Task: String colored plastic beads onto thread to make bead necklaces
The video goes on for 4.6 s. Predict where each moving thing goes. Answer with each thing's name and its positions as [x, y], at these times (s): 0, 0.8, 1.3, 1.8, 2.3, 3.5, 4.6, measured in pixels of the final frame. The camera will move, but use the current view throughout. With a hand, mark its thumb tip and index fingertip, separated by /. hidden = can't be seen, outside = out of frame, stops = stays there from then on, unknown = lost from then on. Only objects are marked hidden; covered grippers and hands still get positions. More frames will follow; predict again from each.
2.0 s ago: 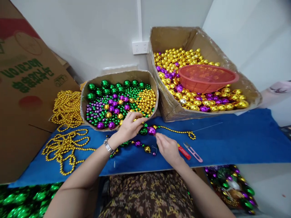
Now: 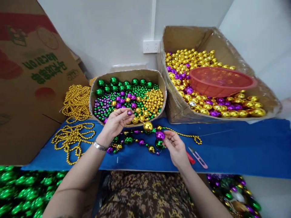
multicolored bead necklace: [133, 139] [137, 139] [148, 144] [150, 144] [151, 144] [142, 139] [138, 139]
long beading needle: [141, 122] [155, 130] [168, 129] [171, 131] [171, 119] [174, 114] [195, 120]
large gold bead: [148, 127] [148, 127] [164, 126] [169, 130] [169, 135] hidden [179, 141]
small purple bead: [130, 113] [139, 118] [161, 120] [169, 124] hidden hidden [186, 137]
left hand: [129, 111]/[130, 110] [140, 117]/[136, 116] [160, 119]/[158, 117] [170, 123]/[167, 123] [175, 124]/[173, 124] [175, 136]/[175, 137] [165, 154]/[168, 145]
right hand: [165, 137]/[164, 133] [167, 137]/[166, 133] [178, 136]/[177, 132] [176, 137]/[174, 133] [175, 131]/[171, 125] [180, 127]/[173, 127] [196, 128]/[190, 128]

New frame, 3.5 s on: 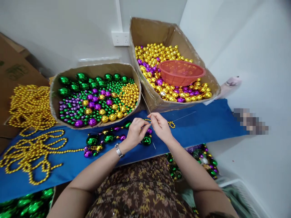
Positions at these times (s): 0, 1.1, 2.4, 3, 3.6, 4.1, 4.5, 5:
multicolored bead necklace: [119, 134] [116, 136] [113, 138] [112, 136] [98, 137] [102, 144] [105, 141] [108, 141]
long beading needle: [146, 105] [163, 108] [160, 110] [158, 111] [147, 115] [147, 112] [137, 117] [127, 123]
large gold bead: hidden [155, 127] [142, 141] stops
small purple bead: hidden [158, 124] [146, 134] [146, 134] [146, 134] [146, 134] hidden hidden
large green bead: hidden hidden hidden hidden hidden hidden [58, 85] [102, 112]
left hand: [149, 125]/[149, 126] [145, 144]/[148, 135] [96, 145]/[103, 139] [126, 142]/[130, 139] [125, 138]/[126, 132] [79, 89]/[75, 88] [76, 92]/[69, 91] [96, 110]/[102, 106]
right hand: [151, 117]/[147, 117] [164, 114]/[161, 116] [160, 121]/[157, 122] [158, 124]/[156, 125] [154, 127]/[150, 125] [150, 126]/[146, 125] [142, 127]/[139, 127] [138, 130]/[132, 126]

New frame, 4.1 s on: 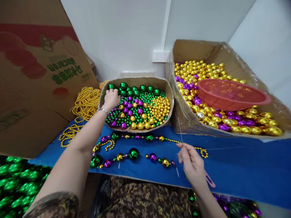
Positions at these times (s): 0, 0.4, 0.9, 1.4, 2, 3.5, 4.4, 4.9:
multicolored bead necklace: [130, 149] [132, 147] [135, 148] [135, 148] [135, 151] [137, 150] [146, 152] [136, 148]
long beading needle: [180, 131] [167, 132] [156, 135] [156, 136] [158, 143] [165, 132] [169, 138] [167, 136]
large green bead: hidden [109, 89] [138, 119] [144, 123] [154, 137] [175, 140] [177, 151] [174, 153]
small green bead: hidden hidden hidden hidden hidden [160, 123] [172, 140] hidden
left hand: [121, 95]/[118, 93] [118, 96]/[113, 94] [133, 116]/[137, 113] [140, 121]/[142, 116] [155, 142]/[153, 129] [159, 123]/[160, 121] [171, 138]/[172, 138] [142, 110]/[143, 107]
right hand: [182, 148]/[177, 145] [172, 145]/[167, 143] [166, 147]/[161, 141] [169, 150]/[164, 144] [165, 150]/[160, 146] [180, 150]/[175, 145] [175, 146]/[171, 140] [173, 148]/[168, 145]

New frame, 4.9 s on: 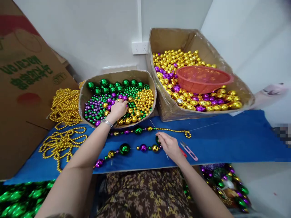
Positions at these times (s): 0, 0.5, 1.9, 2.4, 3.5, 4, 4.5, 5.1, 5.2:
multicolored bead necklace: [125, 143] [125, 144] [125, 143] [126, 144] [122, 139] [126, 140] [125, 140] [129, 138] [129, 137]
long beading needle: [153, 126] [149, 125] [154, 121] [152, 124] [163, 127] [173, 127] [248, 124] [230, 128] [229, 131]
large green bead: [158, 139] [161, 144] [161, 144] [161, 144] [161, 144] [161, 144] [161, 144] [171, 150] [172, 151]
large purple bead: hidden [137, 113] [156, 129] [155, 131] [160, 129] [158, 137] [160, 136] stops
small green bead: hidden hidden hidden [142, 116] hidden hidden hidden [161, 128] hidden
left hand: [127, 106]/[128, 102] [137, 109]/[137, 108] [136, 104]/[137, 103] [142, 114]/[142, 113] [159, 123]/[159, 121] [163, 130]/[164, 130] [166, 130]/[165, 132] [164, 123]/[162, 125] [164, 123]/[163, 125]
right hand: [159, 136]/[155, 134] [157, 137]/[153, 135] [160, 135]/[157, 135] [159, 137]/[155, 137] [161, 132]/[158, 135] [165, 129]/[163, 124] [208, 116]/[203, 120] [206, 129]/[205, 123] [198, 129]/[193, 125]

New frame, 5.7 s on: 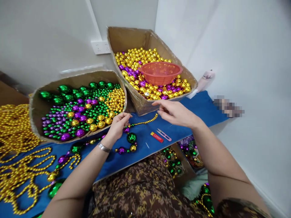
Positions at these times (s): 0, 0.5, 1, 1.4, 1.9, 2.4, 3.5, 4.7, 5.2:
multicolored bead necklace: [98, 148] [87, 152] [85, 155] [84, 155] [87, 155] [88, 153] [93, 159] [95, 159] [96, 156]
large green bead: [132, 138] [123, 147] [120, 150] [118, 152] [120, 149] [123, 147] [115, 144] [115, 144] [122, 143]
large purple bead: [126, 130] [124, 134] [123, 135] [120, 136] hidden hidden hidden hidden [124, 133]
left hand: [131, 114]/[131, 117] [132, 116]/[132, 119] [132, 122]/[132, 125] [130, 120]/[129, 124] [137, 128]/[136, 128] [129, 122]/[129, 125] [123, 127]/[129, 124] [125, 128]/[129, 124] [111, 124]/[113, 129]
right hand: [159, 111]/[152, 107] [130, 119]/[123, 115] [127, 117]/[122, 115] [135, 111]/[137, 112] [108, 118]/[114, 117] [101, 128]/[102, 120] [126, 127]/[122, 131] [127, 129]/[130, 133] [134, 126]/[134, 131]

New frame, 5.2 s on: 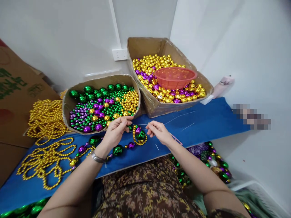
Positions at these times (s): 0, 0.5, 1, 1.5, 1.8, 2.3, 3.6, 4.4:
multicolored bead necklace: [114, 147] [115, 146] [116, 146] [117, 143] [117, 137] [121, 135] [128, 147] [126, 147]
large gold bead: hidden hidden hidden [127, 133] [116, 143] [118, 146] hidden hidden
large green bead: [140, 135] [142, 133] [137, 128] [130, 122] [125, 115] [122, 112] hidden hidden
large purple bead: [138, 130] [141, 127] [140, 123] [135, 111] [127, 95] [120, 91] [147, 121] [145, 120]
small green bead: hidden hidden hidden hidden [126, 82] [116, 77] hidden hidden
left hand: [128, 120]/[129, 125] [133, 113]/[132, 118] [132, 115]/[132, 120] [134, 87]/[132, 96] [108, 42]/[108, 59] [89, 39]/[86, 62] [137, 110]/[137, 116] [144, 117]/[143, 123]
right hand: [147, 124]/[146, 130] [163, 103]/[161, 108] [153, 118]/[152, 121] [144, 106]/[148, 106] [134, 78]/[150, 84] [129, 86]/[152, 87] [147, 124]/[154, 124] [152, 123]/[150, 117]

